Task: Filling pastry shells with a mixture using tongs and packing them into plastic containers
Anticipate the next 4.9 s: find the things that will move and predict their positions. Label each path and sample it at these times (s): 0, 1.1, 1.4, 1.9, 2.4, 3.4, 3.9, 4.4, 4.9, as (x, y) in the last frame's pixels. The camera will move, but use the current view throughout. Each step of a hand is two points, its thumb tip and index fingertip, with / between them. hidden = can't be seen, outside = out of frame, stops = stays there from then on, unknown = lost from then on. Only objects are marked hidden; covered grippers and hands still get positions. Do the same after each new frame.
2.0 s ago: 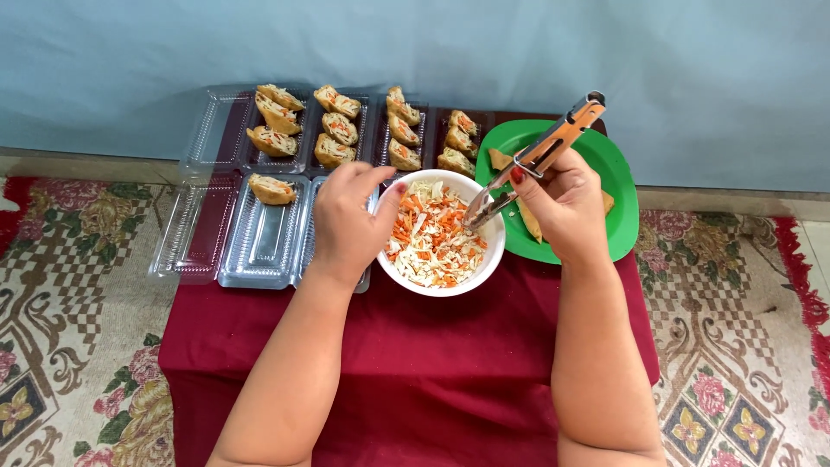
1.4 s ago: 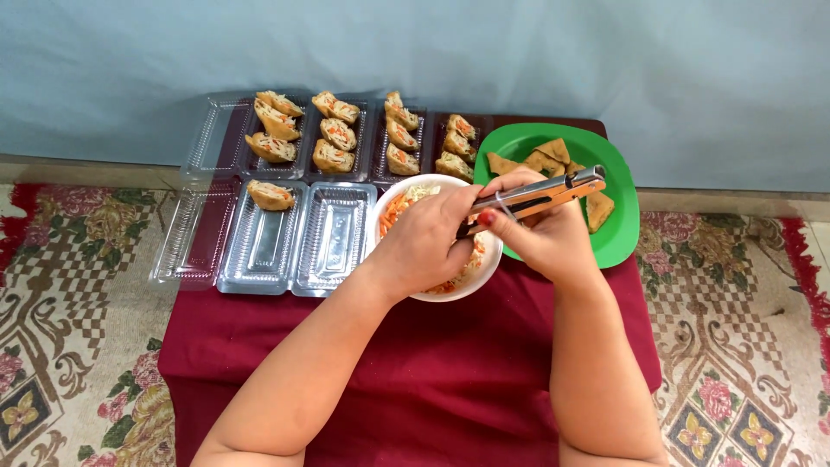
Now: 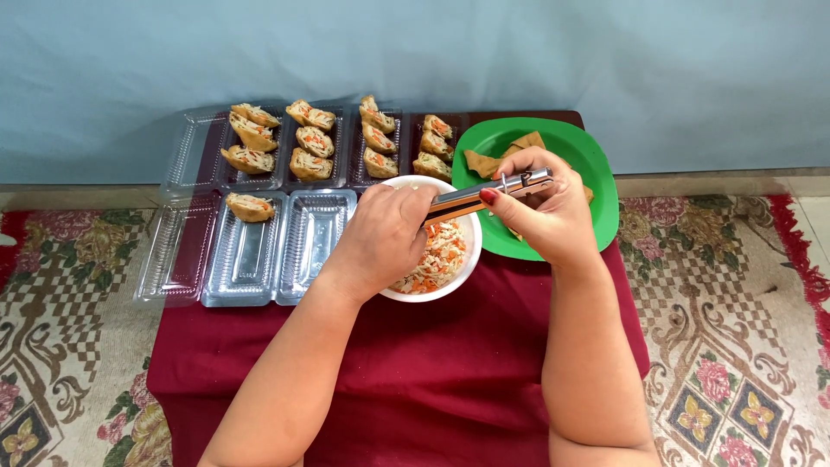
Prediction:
metal tongs: (475, 198) (470, 194) (489, 190) (498, 199) (529, 218) (539, 202) (494, 244) (484, 234) (471, 247)
left hand: (422, 228)/(438, 191) (424, 231)/(441, 192) (460, 239)/(452, 192) (373, 179)/(384, 171) (370, 204)/(387, 191) (354, 219)/(371, 189) (355, 234)/(374, 193) stops
right hand: (485, 193)/(501, 177) (480, 202)/(490, 163) (457, 205)/(445, 180) (464, 208)/(474, 183) (494, 252)/(514, 199) (499, 235)/(533, 181) (450, 264)/(467, 233) (445, 253)/(462, 222) (446, 269)/(446, 240)

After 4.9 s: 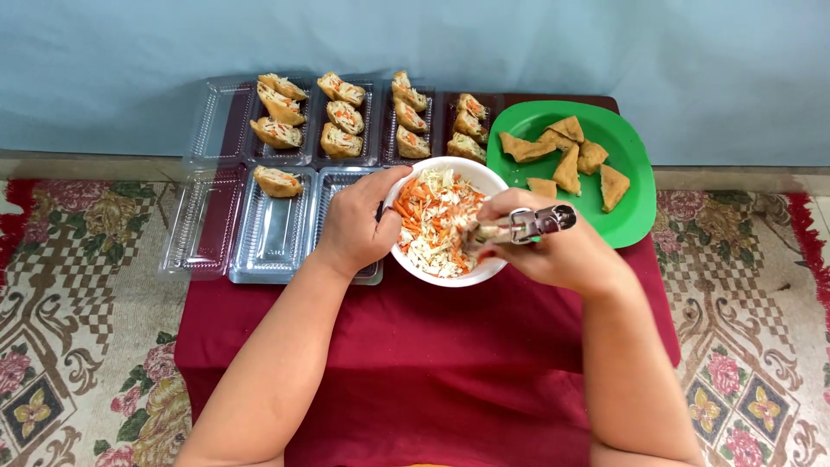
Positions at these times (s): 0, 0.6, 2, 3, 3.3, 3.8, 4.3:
metal tongs: (514, 227) (570, 196) (597, 174) stops
left hand: (388, 213)/(412, 169) (386, 212)/(411, 170) (435, 206)/(441, 212) (453, 237)/(453, 245) (440, 241)/(449, 244) (453, 236)/(463, 238) (443, 206)/(463, 207)
right hand: (487, 248)/(489, 219) (525, 218)/(552, 179) (577, 182)/(604, 153) (592, 174)/(612, 151) stops

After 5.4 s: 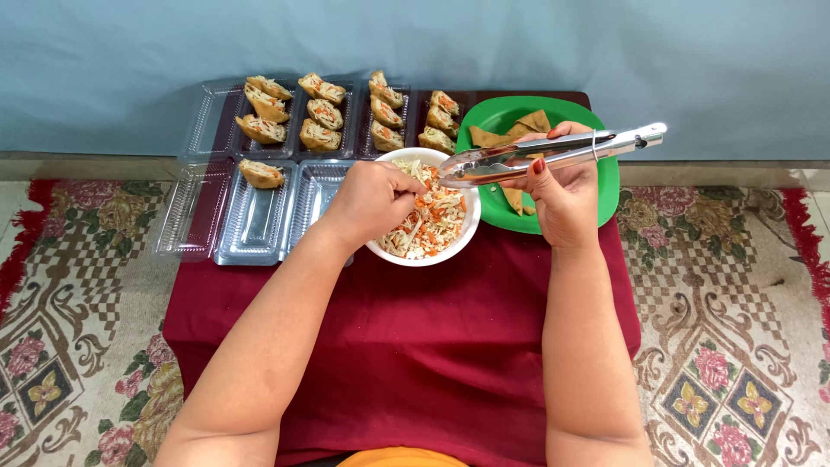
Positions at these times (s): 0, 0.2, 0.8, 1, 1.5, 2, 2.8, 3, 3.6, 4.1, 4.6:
metal tongs: (551, 153) (552, 154) (551, 153) (550, 155) (548, 152) (548, 153) (540, 161) stops
left hand: (408, 194)/(426, 189) (409, 195)/(426, 179) (414, 192)/(427, 176) (422, 186)/(436, 186) (426, 183)/(434, 187) (418, 185)/(432, 184) (415, 178)/(418, 167) (417, 176)/(418, 168) (422, 174)/(431, 181) (418, 186)/(435, 198) (421, 205)/(424, 205)
right hand: (541, 156)/(561, 136) (542, 156)/(562, 136) (544, 155)/(562, 136) (543, 157)/(559, 137) (544, 155)/(559, 133) (544, 154)/(559, 133) (529, 170)/(552, 144) (529, 169)/(550, 146) (519, 155)/(539, 146) (516, 155)/(535, 140) (531, 153)/(548, 137)

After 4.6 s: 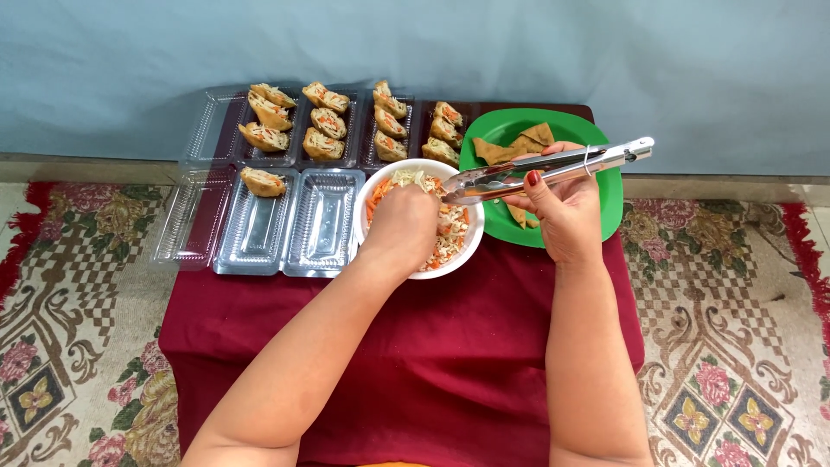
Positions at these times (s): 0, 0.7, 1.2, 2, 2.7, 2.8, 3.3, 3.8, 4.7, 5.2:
metal tongs: (546, 171) (544, 171) (544, 170) (542, 178) (540, 184) (542, 182) (549, 169) (563, 168) stops
left hand: (425, 218)/(428, 218) (416, 207)/(432, 203) (416, 203)/(437, 197) (419, 209)/(426, 145) (416, 206)/(416, 158) (415, 205)/(417, 161) (415, 195)/(427, 169) (459, 221)/(458, 211) (429, 209)/(434, 201) (425, 202)/(438, 178)
right hand: (538, 169)/(556, 153) (537, 169)/(551, 152) (539, 168)/(552, 154) (521, 183)/(544, 161) (518, 192)/(542, 171) (523, 189)/(544, 169) (554, 167)/(565, 153) (568, 166)/(579, 151) stops

